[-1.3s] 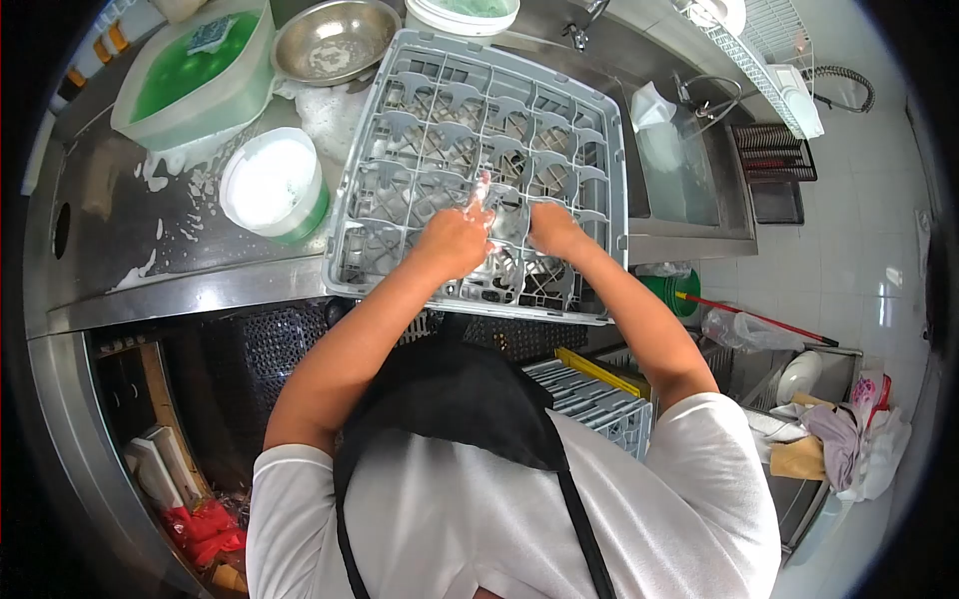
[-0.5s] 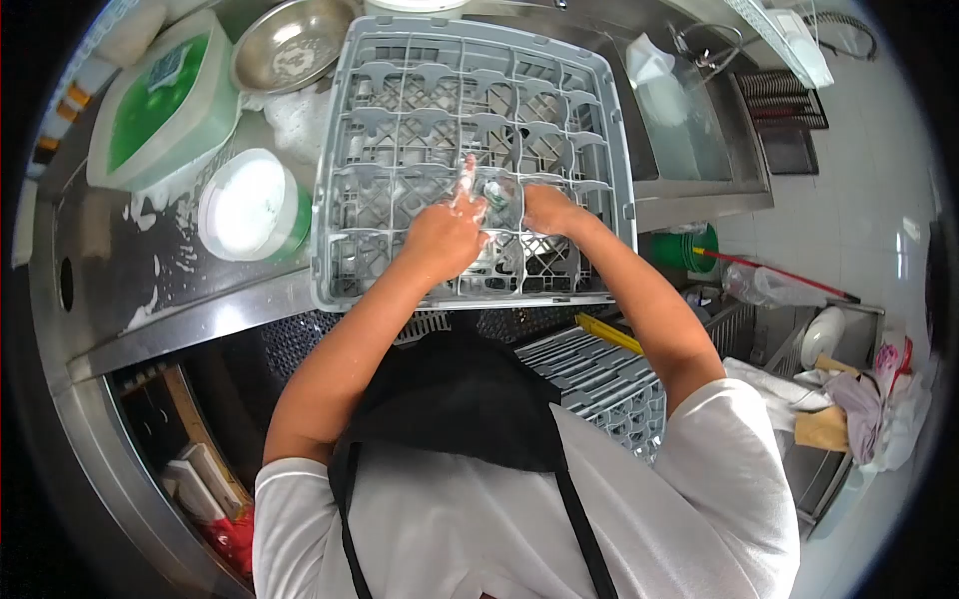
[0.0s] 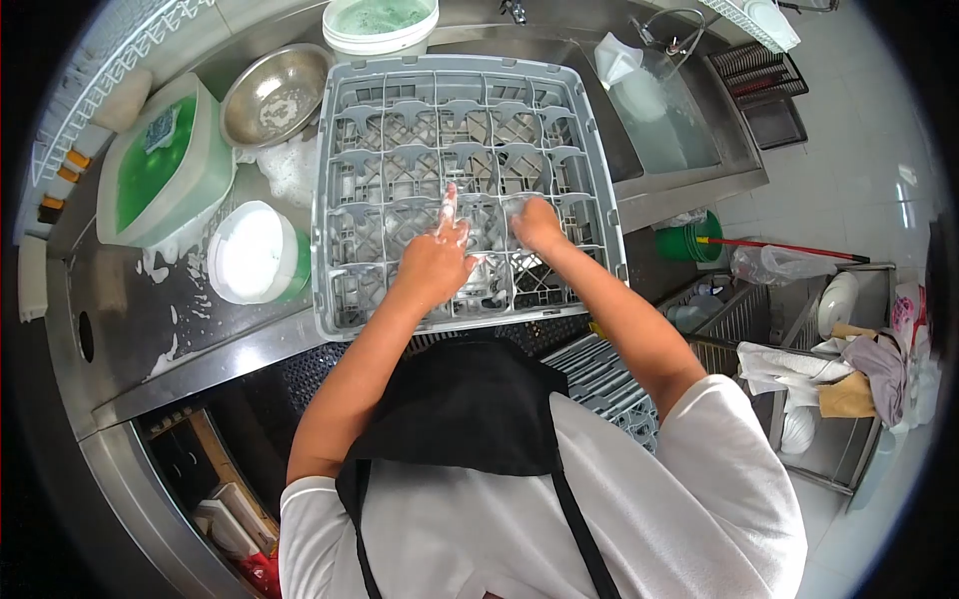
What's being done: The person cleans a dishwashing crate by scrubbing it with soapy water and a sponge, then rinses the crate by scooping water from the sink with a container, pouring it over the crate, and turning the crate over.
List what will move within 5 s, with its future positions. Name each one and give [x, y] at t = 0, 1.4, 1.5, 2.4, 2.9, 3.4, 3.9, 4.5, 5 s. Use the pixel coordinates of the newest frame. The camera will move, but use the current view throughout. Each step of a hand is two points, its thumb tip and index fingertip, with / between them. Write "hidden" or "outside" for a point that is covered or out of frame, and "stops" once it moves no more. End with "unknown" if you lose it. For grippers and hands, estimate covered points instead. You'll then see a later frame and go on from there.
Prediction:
gray plastic dishwashing crate: [465, 189] [455, 188] [455, 189] [457, 210] [461, 214] [457, 212] [458, 207] [471, 199] [471, 199]
soapy green sponge: [515, 222] [515, 229] [513, 233] [511, 237] [510, 239] [508, 240] hidden hidden hidden
left hand: [475, 259]/[461, 226] [470, 257]/[462, 224] [469, 259]/[462, 226] [455, 257]/[448, 229] [445, 245]/[445, 233] stops
right hand: [509, 220]/[520, 222] [499, 231]/[500, 229] [495, 219]/[489, 225] [516, 238]/[489, 248] [518, 245]/[501, 241] [522, 243]/[521, 238] [517, 221]/[516, 221] [515, 241]/[512, 232] [499, 242]/[501, 233]

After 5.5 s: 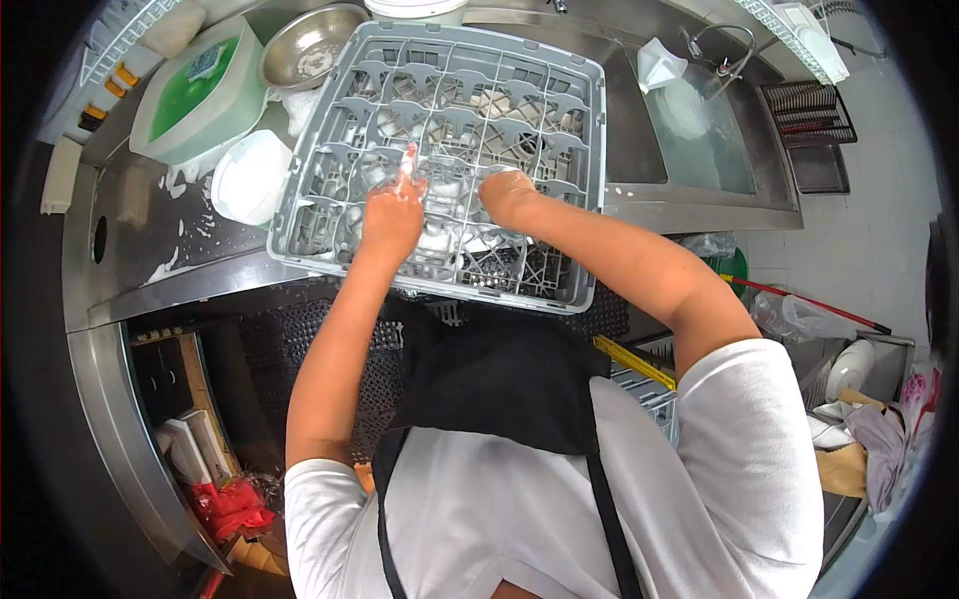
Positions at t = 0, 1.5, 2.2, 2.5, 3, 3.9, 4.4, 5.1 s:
gray plastic dishwashing crate: [445, 163] [430, 171] [434, 162] [428, 162] [409, 163] stops
soapy green sponge: hidden hidden [483, 258] [476, 267] [498, 265] [511, 232] [498, 251] [504, 237]
left hand: [408, 206]/[416, 185] [414, 204]/[419, 182] [405, 272]/[388, 229] [399, 287]/[378, 259] [394, 291]/[378, 282] [385, 282]/[381, 283] [388, 276]/[382, 280] [402, 282]/[389, 277]
right hand: [497, 210]/[495, 201] [502, 213]/[505, 207] [494, 262]/[498, 261] [487, 271]/[491, 263] [486, 250]/[477, 247] [493, 259]/[502, 259] [485, 268]/[484, 247] [487, 257]/[492, 250]

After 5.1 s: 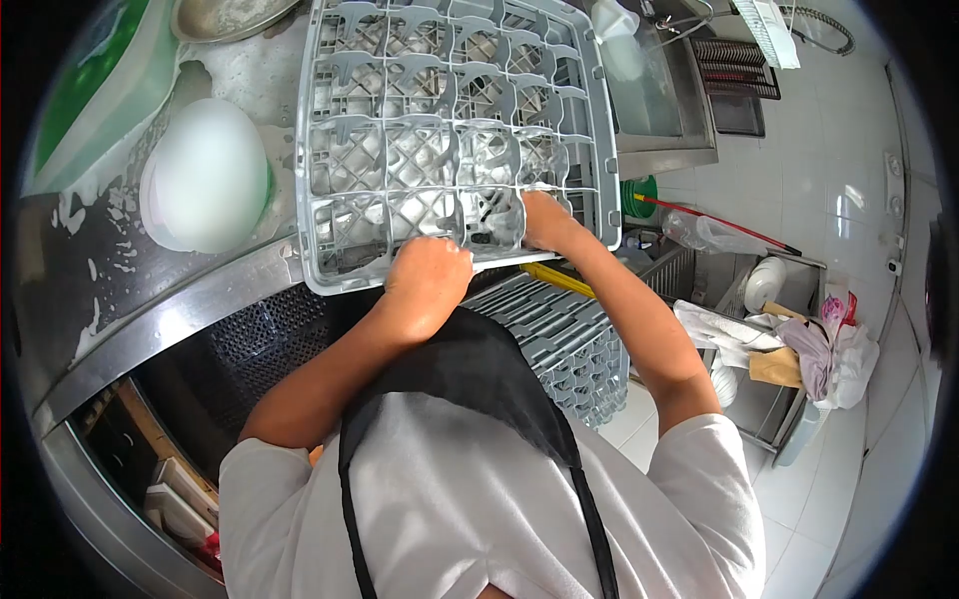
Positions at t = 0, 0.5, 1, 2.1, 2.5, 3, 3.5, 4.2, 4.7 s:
gray plastic dishwashing crate: [457, 132] [456, 126] [458, 125] [473, 123] [479, 126] [468, 132] [466, 134] [473, 133] [521, 133]
soapy green sponge: [534, 207] [538, 197] [538, 188] [529, 204] hidden hidden hidden [561, 214] [588, 209]
left hand: [469, 277]/[448, 274] [461, 272]/[451, 274] [471, 268]/[455, 269] [473, 269]/[452, 271] [479, 270]/[447, 269] [466, 275]/[441, 273] [464, 273]/[444, 273] [467, 276]/[442, 270] [510, 272]/[492, 239]
right hand: [512, 226]/[511, 216] [510, 199]/[501, 192] [517, 206]/[519, 197] [524, 226]/[527, 224] [518, 232]/[521, 222] [538, 234]/[537, 226] [524, 228]/[522, 224] [572, 225]/[567, 201] [598, 227]/[603, 208]

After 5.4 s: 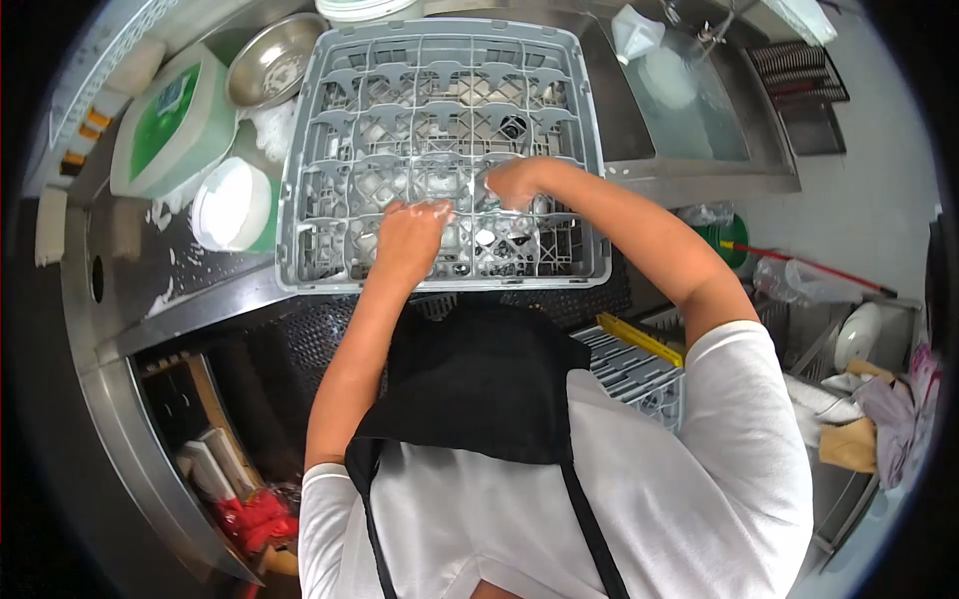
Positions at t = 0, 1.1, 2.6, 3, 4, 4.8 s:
gray plastic dishwashing crate: [445, 153] [431, 161] [412, 144] [449, 162] [525, 168] [485, 147]
soapy green sponge: [490, 186] [512, 180] [224, 204] [382, 129] [572, 196] [568, 199]
left hand: [449, 216]/[445, 210] [455, 219]/[445, 211] [360, 296]/[359, 273] [364, 177]/[353, 147] [557, 204]/[580, 193] [544, 199]/[560, 201]
right hand: [513, 212]/[506, 200] [537, 182]/[518, 156] [233, 231]/[233, 211] [382, 149]/[391, 115] [600, 233]/[615, 205] [598, 230]/[610, 205]

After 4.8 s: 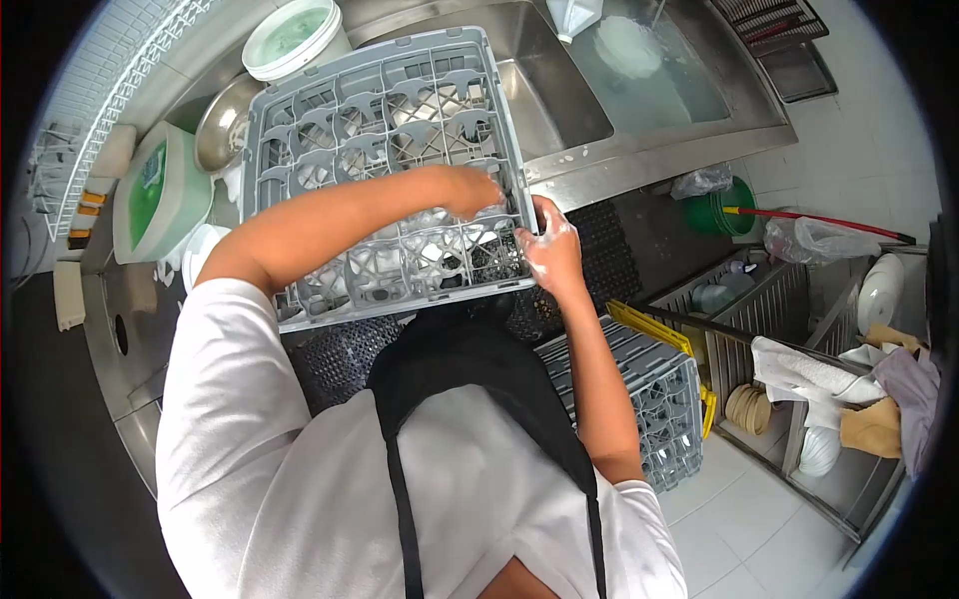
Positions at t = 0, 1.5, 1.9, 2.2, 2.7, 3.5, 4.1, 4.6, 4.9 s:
gray plastic dishwashing crate: [387, 177] [401, 181] [409, 183] [400, 176] [392, 175] [377, 177] [387, 170] stops
soapy green sponge: [494, 204] hidden hidden hidden hidden hidden [510, 182] stops
left hand: [468, 210]/[487, 207] [477, 196]/[481, 194] [486, 200]/[494, 194] [463, 205]/[473, 205] [488, 190]/[491, 187] [492, 193]/[491, 189] [490, 194]/[487, 192] [497, 186]/[495, 182] [493, 186]/[493, 182]
right hand: [520, 232]/[531, 202] [529, 223]/[538, 192] [530, 222]/[540, 192] [527, 224]/[538, 194] [529, 224]/[538, 190] [530, 223]/[538, 191] [530, 218]/[537, 184] [535, 208]/[542, 176] [535, 208]/[540, 176]

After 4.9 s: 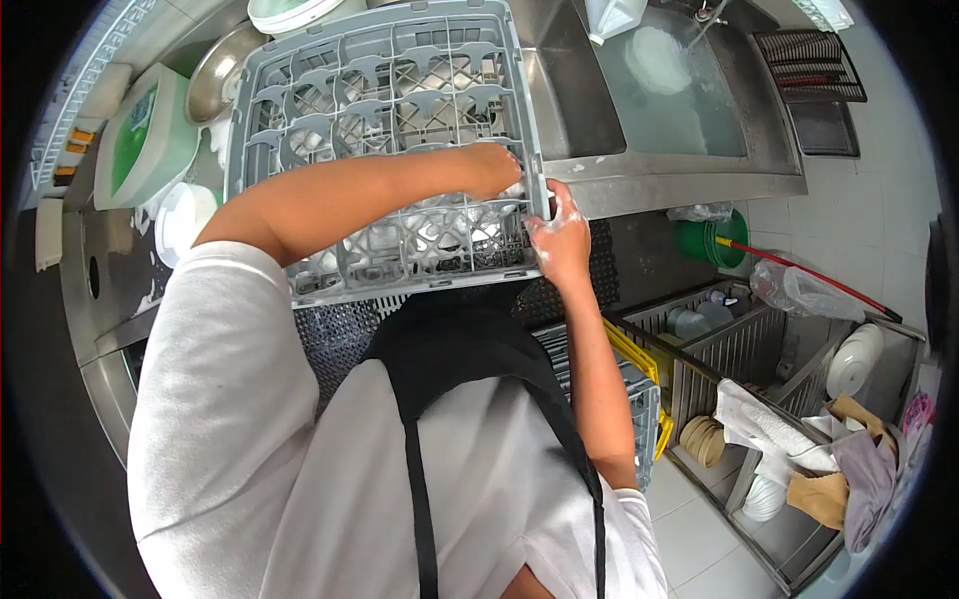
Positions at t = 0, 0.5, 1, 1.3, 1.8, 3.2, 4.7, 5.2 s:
gray plastic dishwashing crate: [387, 150] [383, 147] [378, 154] [376, 157] [372, 165] [386, 183] [381, 203] [392, 211]
soapy green sponge: [512, 186] [514, 188] [512, 177] [504, 140] [527, 161] [541, 189] [526, 204] [543, 243]
left hand: [492, 185]/[492, 181] [481, 194]/[487, 191] [496, 187]/[498, 184] [501, 140]/[490, 137] [520, 181]/[511, 152] [537, 206]/[528, 205] [477, 284]/[454, 254] [486, 274]/[461, 257]
right hand: [533, 221]/[545, 187] [531, 220]/[544, 186] [531, 218]/[543, 184] [530, 219]/[542, 188] [541, 203]/[543, 183] [554, 199]/[545, 175] [552, 189]/[519, 196] [564, 233]/[521, 237]

